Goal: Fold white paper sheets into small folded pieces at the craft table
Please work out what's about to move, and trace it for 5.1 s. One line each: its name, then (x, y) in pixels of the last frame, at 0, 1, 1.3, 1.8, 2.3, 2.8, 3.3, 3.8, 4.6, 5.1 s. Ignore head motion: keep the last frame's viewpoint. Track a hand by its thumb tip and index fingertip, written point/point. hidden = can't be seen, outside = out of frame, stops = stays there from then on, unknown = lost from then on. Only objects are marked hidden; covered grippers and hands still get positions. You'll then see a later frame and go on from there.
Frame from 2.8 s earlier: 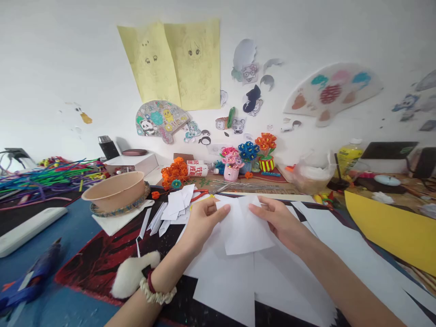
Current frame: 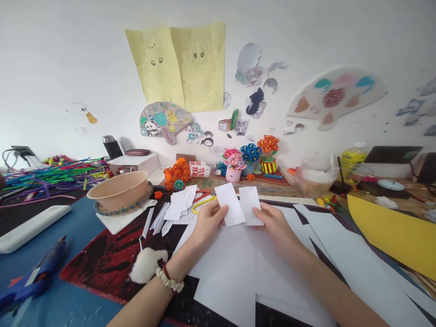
small white paper rectangle: (230, 204) (195, 200) (186, 199) stops
white paper square: hidden (271, 240) (271, 240) (266, 233) (240, 208) (245, 205) (251, 210) (236, 226) (236, 230) (238, 235)
left hand: (231, 206)/(226, 216) (203, 201)/(204, 188) (230, 223)/(235, 218) (246, 230)/(243, 229) (226, 209)/(227, 205) (227, 215)/(239, 202) (247, 230)/(250, 210) (237, 208)/(231, 217) (242, 213)/(238, 224) (248, 220)/(251, 229)
right hand: (251, 207)/(245, 204) (256, 219)/(262, 216) (256, 221)/(261, 216) (256, 215)/(264, 215) (246, 211)/(239, 212) (244, 215)/(233, 207) (248, 205)/(240, 208) (239, 217)/(247, 234) (245, 213)/(250, 230) (251, 215)/(253, 231)

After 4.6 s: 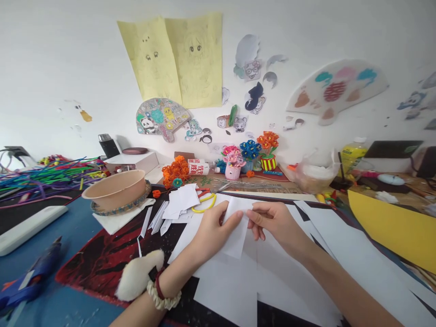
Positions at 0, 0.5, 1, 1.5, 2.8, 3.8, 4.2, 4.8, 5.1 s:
white paper square: (236, 228) (238, 234) (238, 235) (237, 233) (237, 237) (244, 213) (243, 210) (242, 215) (238, 228)
left hand: (242, 211)/(238, 222) (248, 218)/(251, 227) (250, 219)/(257, 226) (248, 218)/(252, 224) (237, 206)/(234, 219) (248, 225)/(244, 231) (248, 222)/(243, 227) (244, 212)/(241, 218) (241, 209)/(234, 213)
right hand: (245, 211)/(250, 228) (251, 213)/(254, 229) (251, 218)/(252, 228) (250, 216)/(257, 230) (247, 217)/(251, 229) (258, 198)/(259, 207) (252, 202)/(257, 216) (243, 216)/(253, 232) (240, 233)/(253, 244)

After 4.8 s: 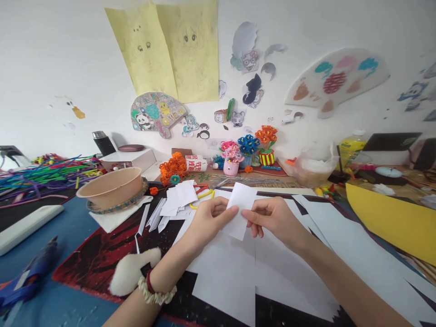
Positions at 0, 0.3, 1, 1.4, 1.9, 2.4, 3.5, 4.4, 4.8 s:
white paper square: (239, 211) (235, 224) (235, 228) (236, 227) (236, 229) (238, 225) (243, 205) (237, 222) (238, 234)
left hand: (241, 207)/(239, 214) (238, 205)/(232, 209) (233, 201)/(228, 210) (239, 206)/(229, 215) (231, 200)/(225, 215) (233, 203)/(222, 223) (235, 212)/(224, 226) (236, 207)/(219, 223) (224, 195)/(219, 221)
right hand: (241, 212)/(250, 228) (237, 229)/(251, 240) (237, 234)/(252, 242) (239, 233)/(252, 242) (241, 233)/(254, 243) (241, 228)/(254, 239) (245, 208)/(253, 223) (240, 225)/(253, 235) (241, 237)/(256, 243)

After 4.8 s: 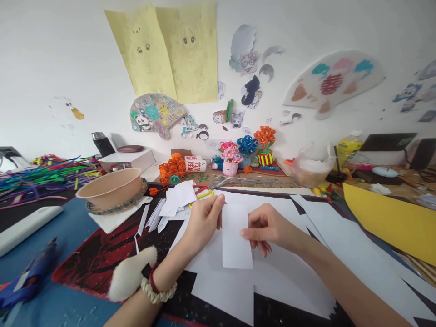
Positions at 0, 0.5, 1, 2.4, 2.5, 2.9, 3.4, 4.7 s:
white paper square: (236, 233) (237, 222) (238, 222) (238, 242) (244, 231) (249, 210) (256, 247) (230, 207)
left hand: (223, 195)/(218, 221) (233, 206)/(222, 224) (227, 201)/(225, 214) (232, 223)/(234, 228) (230, 222)/(231, 227) (225, 201)/(228, 209) (239, 216)/(237, 228) (214, 193)/(213, 202)
right hand: (239, 236)/(254, 242) (237, 228)/(247, 245) (243, 213)/(253, 225) (240, 214)/(245, 224) (247, 208)/(252, 218) (262, 193)/(268, 203) (247, 224)/(254, 233) (256, 196)/(251, 202)

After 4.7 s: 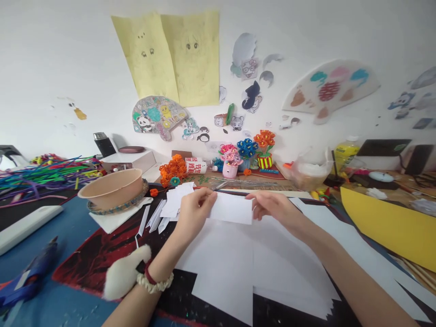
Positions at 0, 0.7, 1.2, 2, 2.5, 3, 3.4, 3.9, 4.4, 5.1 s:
white paper square: (231, 209) (237, 218) (238, 221) (243, 217) (239, 222) (242, 223) (241, 223) (243, 223) (244, 223) (250, 215)
right hand: (256, 198)/(251, 204) (247, 208)/(251, 217) (246, 212)/(249, 218) (245, 209)/(245, 216) (243, 211)/(241, 218) (242, 213)/(243, 221) (245, 213)/(245, 222) (249, 211)/(247, 220) (251, 210)/(250, 219) (262, 200)/(262, 207)

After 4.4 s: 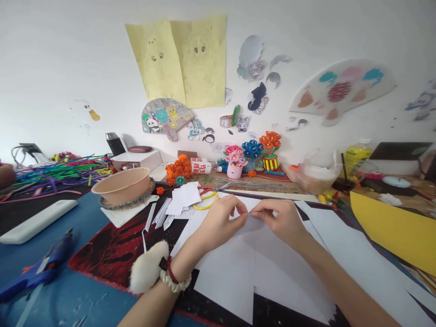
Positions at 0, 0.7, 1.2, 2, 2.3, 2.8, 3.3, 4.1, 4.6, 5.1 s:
white paper square: (247, 223) (253, 215) (253, 221) (252, 226) (252, 226) (253, 222) (254, 219) (253, 223) (254, 219) (252, 225)
right hand: (254, 210)/(252, 219) (265, 201)/(265, 208) (249, 216)/(250, 222) (247, 221)/(252, 229) (250, 219)/(255, 226) (256, 211)/(261, 219) (261, 208)/(266, 217) (254, 213)/(258, 222) (259, 208)/(263, 217) (249, 217)/(252, 226)

